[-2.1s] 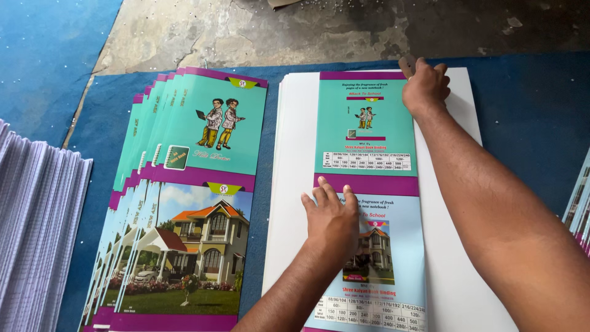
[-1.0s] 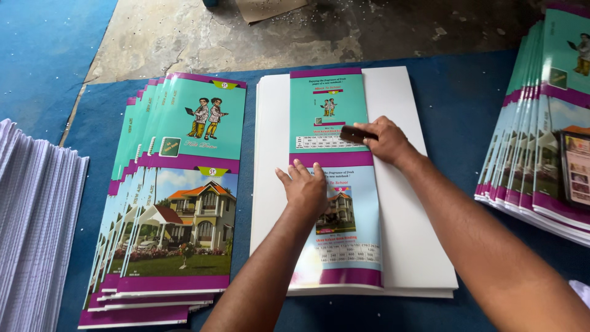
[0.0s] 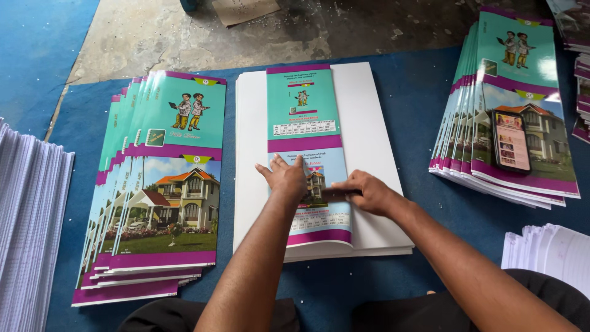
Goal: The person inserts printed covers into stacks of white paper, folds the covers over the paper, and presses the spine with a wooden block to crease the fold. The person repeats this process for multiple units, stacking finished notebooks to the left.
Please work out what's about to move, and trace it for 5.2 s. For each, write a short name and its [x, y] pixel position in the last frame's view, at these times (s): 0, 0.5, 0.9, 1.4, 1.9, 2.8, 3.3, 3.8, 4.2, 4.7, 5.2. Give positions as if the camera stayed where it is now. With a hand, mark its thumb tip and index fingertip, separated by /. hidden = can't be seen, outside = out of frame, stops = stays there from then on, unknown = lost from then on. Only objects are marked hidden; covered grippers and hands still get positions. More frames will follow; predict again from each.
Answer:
dark wooden block: [340, 194] [349, 232] [353, 245] [395, 208] [428, 218] hidden hidden hidden hidden hidden [422, 225]
teal and purple printed cover sheet: [305, 146] [307, 147] [305, 144] [303, 145] [295, 144] [248, 114] [191, 141] [181, 149] [178, 152] stops
left hand: [298, 185]/[300, 156] [301, 179]/[300, 156] [299, 179]/[299, 163] [348, 192]/[319, 163] [335, 189]/[324, 156] [243, 154]/[238, 126] [165, 166]/[156, 141] [138, 190]/[139, 170] [149, 197]/[137, 175] [226, 190]/[218, 175] [243, 190]/[233, 179]
right hand: [349, 197]/[330, 187] [362, 233]/[339, 226] [367, 240]/[346, 238] [387, 205]/[382, 193] [420, 200]/[424, 183] [384, 192]/[395, 179] [388, 192]/[399, 178] [382, 192]/[399, 182] [379, 191]/[399, 183] [382, 182]/[395, 165] [388, 178]/[394, 160]

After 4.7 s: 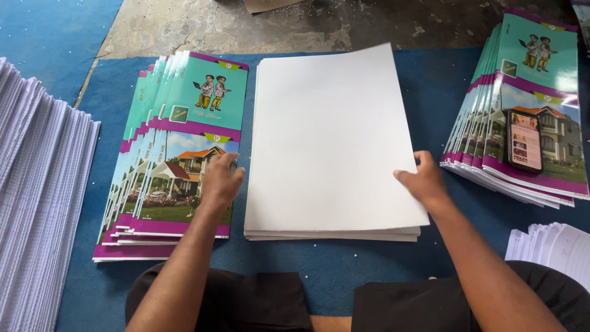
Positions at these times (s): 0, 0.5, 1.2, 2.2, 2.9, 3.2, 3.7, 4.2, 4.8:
teal and purple printed cover sheet: [332, 142] [333, 141] [351, 146] [364, 133] [337, 121] [334, 118] [330, 125] stops
left hand: [241, 171]/[235, 155] [258, 172]/[248, 161] [293, 178]/[286, 170] [295, 180]/[300, 160] [314, 153]/[312, 161] [307, 152]/[305, 161] [300, 158]/[287, 152] [302, 162]/[285, 154] [294, 159]/[290, 145]
right hand: [396, 173]/[410, 158] [403, 169]/[410, 153] [429, 142]/[431, 134] [355, 169]/[355, 147] [315, 175]/[313, 157] [328, 145]/[335, 120] [325, 143]/[335, 117] [322, 147]/[333, 119] [320, 147]/[331, 120]

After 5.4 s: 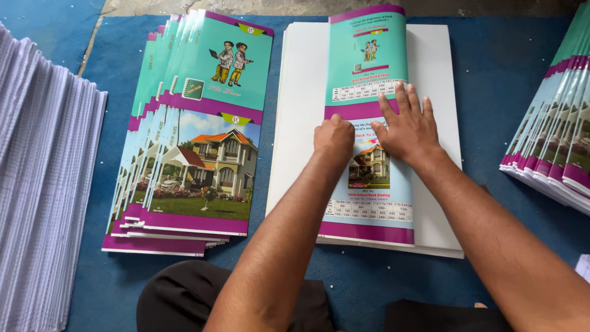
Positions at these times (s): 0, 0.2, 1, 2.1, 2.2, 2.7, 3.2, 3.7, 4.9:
dark wooden block: [485, 191] [485, 191] hidden [491, 209] [494, 202] [436, 153] [405, 149] [397, 112] [404, 29]
left hand: [344, 134]/[343, 126] [352, 137]/[358, 124] [369, 179]/[353, 121] [369, 179]/[358, 122] [369, 179]/[357, 122] [369, 180]/[356, 123] [366, 180]/[354, 123] [368, 178]/[355, 120] [366, 172]/[354, 118]
right hand: [373, 123]/[382, 94] [369, 126]/[378, 98] [379, 127]/[385, 102] [484, 209]/[490, 202] [486, 200]/[488, 195] [452, 159]/[443, 142] [417, 159]/[404, 140] [410, 116]/[401, 104] [408, 42]/[416, 26]

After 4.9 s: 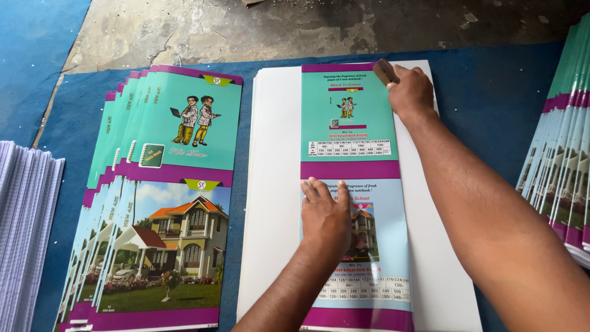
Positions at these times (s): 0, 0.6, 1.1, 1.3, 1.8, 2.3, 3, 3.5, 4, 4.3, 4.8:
dark wooden block: [385, 73] [381, 63] [386, 104] [389, 121] [397, 171] [406, 210] [417, 280] [420, 312] [428, 325] [479, 285] [519, 288]
left hand: [357, 239]/[338, 178] [359, 245]/[339, 179] [361, 245]/[340, 179] [360, 244]/[340, 179] [362, 245]/[342, 185] [366, 235]/[344, 194] [363, 234]/[342, 192] [361, 230]/[342, 191] [359, 229]/[343, 200] [373, 234]/[369, 206] [406, 256]/[375, 203]
right hand: [390, 85]/[397, 67] [386, 74]/[393, 55] [389, 112]/[387, 92] [390, 128]/[387, 107] [400, 173]/[391, 151] [409, 207]/[396, 184] [426, 266]/[400, 251] [433, 294]/[402, 282] [439, 312]/[411, 295] [461, 272]/[449, 251] [488, 254]/[500, 241]

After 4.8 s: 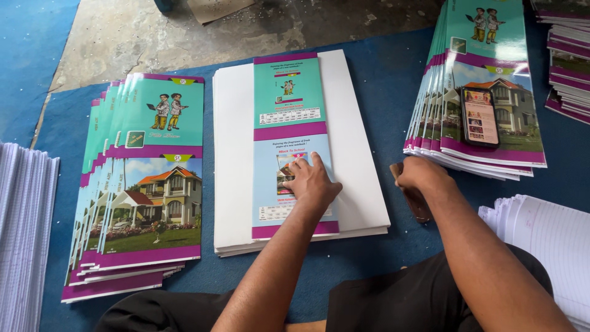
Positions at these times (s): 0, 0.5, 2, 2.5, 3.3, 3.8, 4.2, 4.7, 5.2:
dark wooden block: [411, 194] [398, 186] stops
teal and purple printed cover sheet: [290, 133] [268, 126] [161, 147] stops
teal and purple printed cover sheet: hidden [304, 145] [304, 145] [304, 145] [298, 140] [316, 143] [323, 143] [327, 143] [315, 118]
left hand: [337, 187]/[312, 153] [288, 171]/[281, 144] [120, 186]/[119, 166] [142, 201]/[126, 184] [215, 167]/[216, 174] [250, 180]/[237, 166] [265, 182]/[252, 165] [261, 185]/[258, 175] [270, 172]/[274, 166]
right hand: [398, 183]/[408, 174] [382, 174]/[394, 159] [369, 177]/[386, 163] [365, 176]/[382, 167] [373, 152]/[374, 144] [388, 159]/[397, 130] [393, 128]/[395, 120] [349, 150]/[348, 131] [311, 172]/[306, 150]

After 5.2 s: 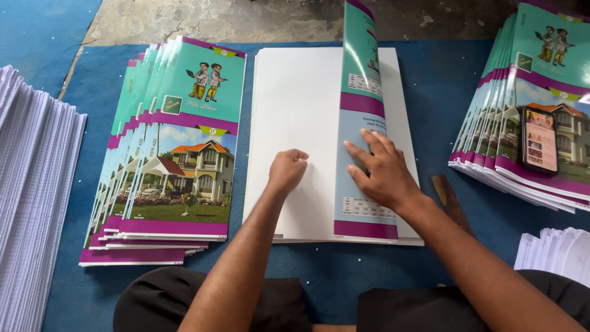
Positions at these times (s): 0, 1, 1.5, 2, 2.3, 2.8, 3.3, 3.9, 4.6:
teal and purple printed cover sheet: [362, 113] [330, 114] [330, 120] [329, 122] [329, 121] [329, 123] [329, 125] [323, 128] [322, 129]
left hand: [302, 162]/[306, 156] [301, 145]/[298, 152] [300, 154]/[288, 146] [298, 158]/[284, 148] [298, 158]/[283, 146] [290, 153]/[291, 137] [305, 156]/[308, 148] [318, 160]/[321, 133] [326, 170]/[319, 132]
right hand: [351, 168]/[347, 144] [330, 135]/[348, 105] [327, 142]/[344, 112] [324, 144]/[341, 114] [324, 144]/[341, 114] [323, 145]/[340, 116] [330, 137]/[339, 118] [330, 138]/[339, 113] [337, 134]/[341, 115]

